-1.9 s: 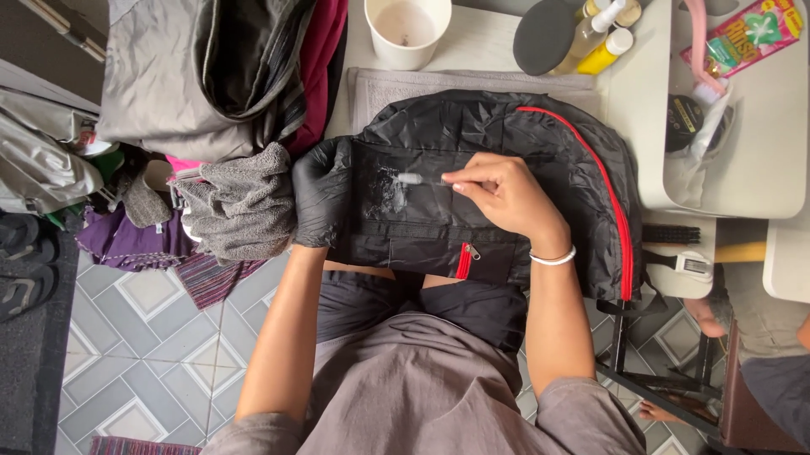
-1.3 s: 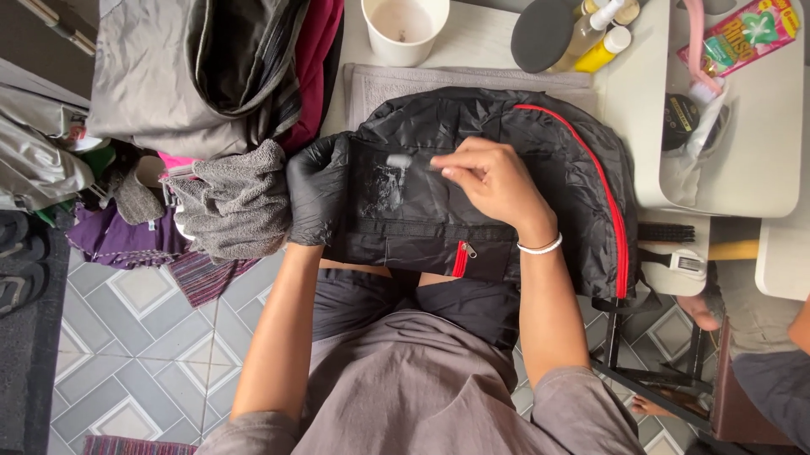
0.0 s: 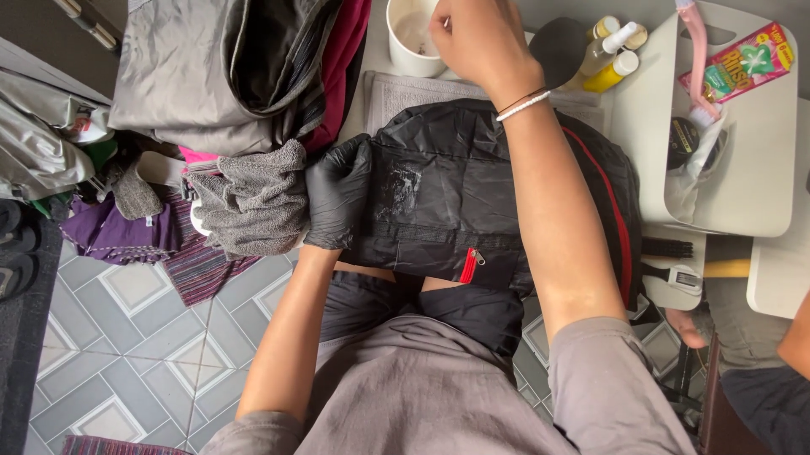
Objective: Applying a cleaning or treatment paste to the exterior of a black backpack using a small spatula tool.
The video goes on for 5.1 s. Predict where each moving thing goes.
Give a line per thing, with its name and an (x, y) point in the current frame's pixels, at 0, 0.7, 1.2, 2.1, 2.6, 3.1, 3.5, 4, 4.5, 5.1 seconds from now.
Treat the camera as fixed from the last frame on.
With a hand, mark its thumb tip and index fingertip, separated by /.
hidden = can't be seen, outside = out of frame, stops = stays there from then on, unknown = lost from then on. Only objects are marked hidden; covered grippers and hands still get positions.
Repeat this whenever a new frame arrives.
clear toothbrush with white bristles: (439, 25) (437, 29) (452, 151) (439, 174) (421, 170) (413, 161) (412, 166) (409, 189) (415, 180) (427, 185)
left hand: (366, 143)/(369, 162) (365, 143)/(371, 162) (366, 144)/(364, 140) (374, 141)/(370, 136) stops
right hand: (449, 26)/(461, 41) (455, 28)/(472, 42) (477, 157)/(460, 153) (455, 168)/(444, 165) (437, 164)/(426, 160) (429, 160)/(417, 159) (429, 165)/(415, 162) (424, 186)/(412, 186) (427, 193)/(413, 192) (437, 200)/(425, 198)

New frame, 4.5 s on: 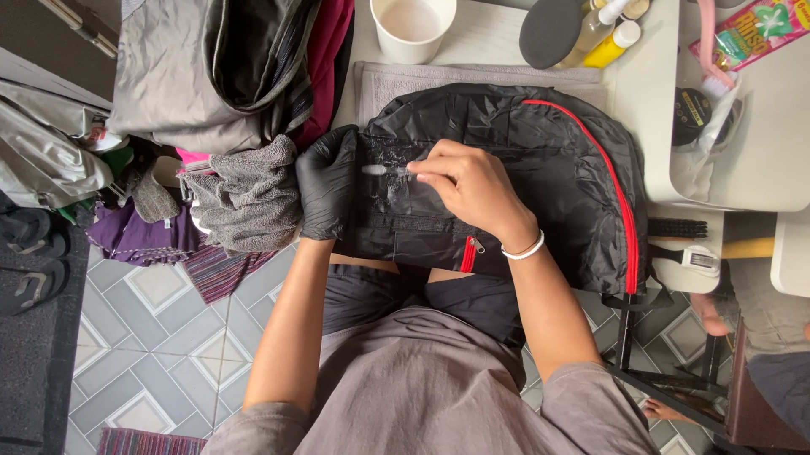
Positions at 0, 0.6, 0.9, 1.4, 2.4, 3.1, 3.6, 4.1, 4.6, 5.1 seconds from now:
clear toothbrush with white bristles: (405, 171) (417, 176) (428, 202) (445, 181) (451, 190) (458, 193) (461, 183) (455, 169) (451, 164) (433, 184)
gray terry towel: (246, 196) (246, 196) (246, 196) (246, 196) (246, 196) (246, 196) (246, 196) (246, 196) (246, 196) (268, 190)
left hand: (355, 136)/(357, 130) (365, 131)/(362, 129) (369, 130)/(367, 128) (367, 132)/(364, 130) (366, 131)/(364, 129) (367, 130)/(367, 128) (366, 130)/(366, 128) (368, 129)/(367, 127) (364, 143)/(360, 124) (309, 226)/(267, 184)
right hand: (418, 183)/(404, 184) (428, 191)/(416, 189) (444, 195)/(432, 196) (460, 188)/(449, 186) (468, 188)/(457, 189) (474, 187)/(465, 187) (474, 183)/(467, 183) (471, 171)/(461, 168) (462, 173)/(452, 173) (448, 173)/(439, 173)

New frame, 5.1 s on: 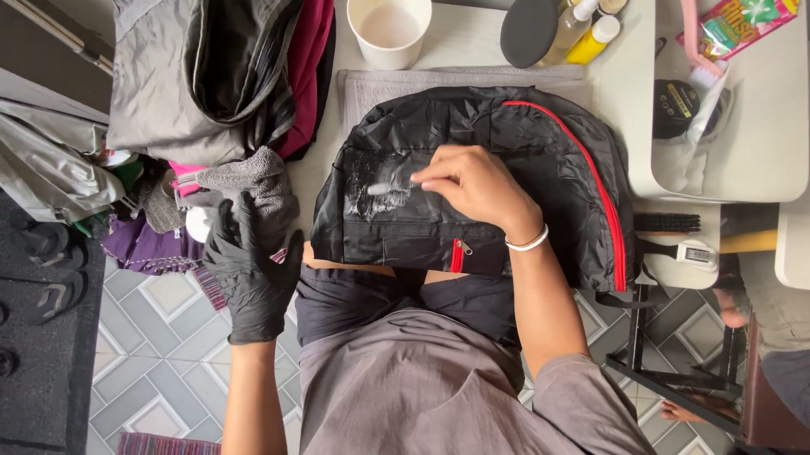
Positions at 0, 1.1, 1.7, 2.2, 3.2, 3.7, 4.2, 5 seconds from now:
clear toothbrush with white bristles: (410, 183) (440, 131) (441, 130) (447, 127) (444, 128) (450, 119) (402, 20) (392, 19)
gray terry towel: (251, 196) (345, 163) (343, 180) (379, 173) (254, 189) (234, 198) stops
left hand: (291, 230)/(243, 190) (374, 167)/(347, 144) (359, 205)/(338, 177) (418, 216)/(402, 171) (283, 230)/(253, 184) (350, 202)/(322, 165) (349, 185)/(336, 151) (333, 156)/(341, 151)
right hand: (425, 172)/(415, 173) (452, 145)/(443, 136) (454, 143)/(445, 133) (459, 140)/(450, 130) (457, 142)/(449, 136) (462, 134)/(449, 127) (414, 14)/(429, 33) (400, 11)/(422, 33)

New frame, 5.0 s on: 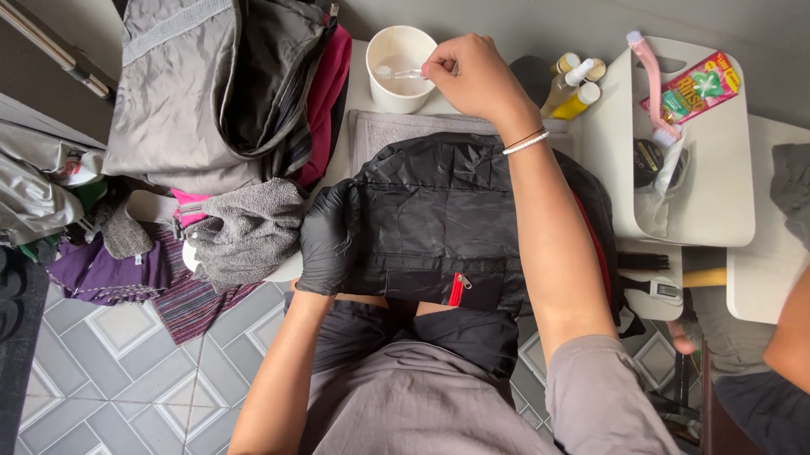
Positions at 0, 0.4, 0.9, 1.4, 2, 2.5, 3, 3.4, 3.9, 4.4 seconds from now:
clear toothbrush with white bristles: (416, 73) (424, 71) (458, 159) (395, 230) (394, 231) (400, 249) (411, 251) (422, 251) (442, 238) (445, 251)
left hand: (352, 193)/(357, 188) (351, 191)/(356, 187) (352, 186)/(350, 178) stops
right hand: (424, 67)/(443, 88) (439, 72)/(428, 84) (465, 154)/(452, 159) (414, 235)/(398, 230) (409, 241)/(393, 237) (417, 244)/(400, 241) (429, 243)/(412, 240) (440, 247)/(423, 243) (459, 246)/(442, 240) (464, 251)/(448, 247)

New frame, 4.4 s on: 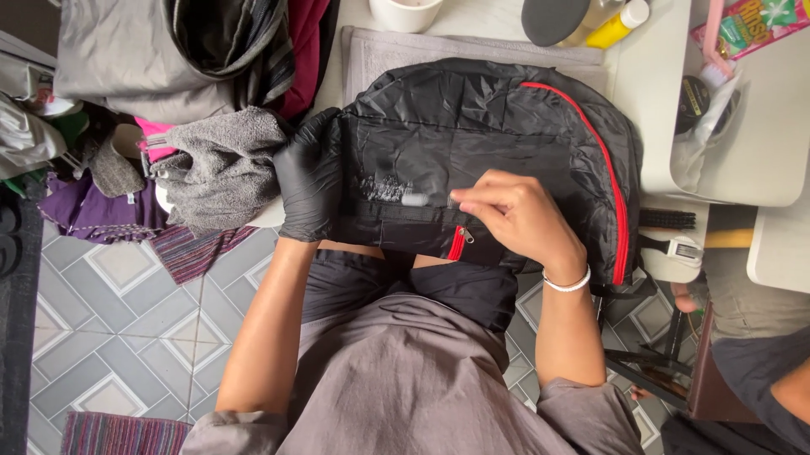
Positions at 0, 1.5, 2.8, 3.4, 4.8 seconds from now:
clear toothbrush with white bristles: (447, 201) (473, 198) (468, 185) (451, 189) (391, 180)
right hand: (469, 201)/(451, 196) (494, 193)/(479, 187) (489, 186)/(475, 182) (471, 184)/(457, 180) (408, 183)/(391, 180)

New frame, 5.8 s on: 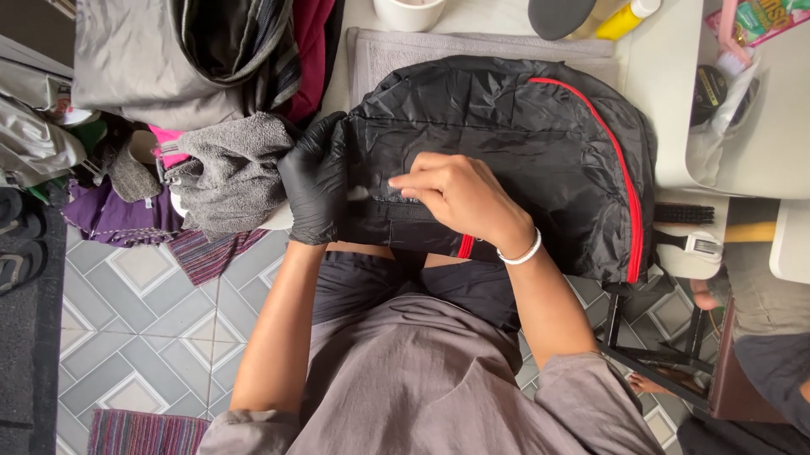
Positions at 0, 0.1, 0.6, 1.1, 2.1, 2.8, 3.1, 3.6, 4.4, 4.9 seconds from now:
clear toothbrush with white bristles: (389, 190) (389, 170) (389, 159) (405, 168) (430, 171) (447, 197) (459, 181) (473, 202) (453, 131) (425, 94)
gray terry towel: (229, 172) (229, 172) (229, 172) (229, 172) (229, 172) (229, 172) (229, 172) (229, 172) (229, 172) (246, 148)
left hand: (340, 114)/(338, 106) (338, 115)/(337, 107) (345, 123)/(345, 115) (344, 119)/(344, 110) (341, 119)/(342, 109) (342, 121)/(343, 111) (343, 119)/(342, 109) (344, 117)/(344, 109) (340, 136)/(331, 100) (265, 180)/(234, 137)
right hand: (404, 179)/(388, 179) (406, 175)/(390, 175) (409, 167)/(389, 165) (425, 175)/(406, 173) (446, 185)/(427, 181) (466, 189)/(448, 184) (474, 194)/(459, 188) (493, 195)/(478, 190) (468, 140)/(456, 129) (439, 108)/(431, 99)

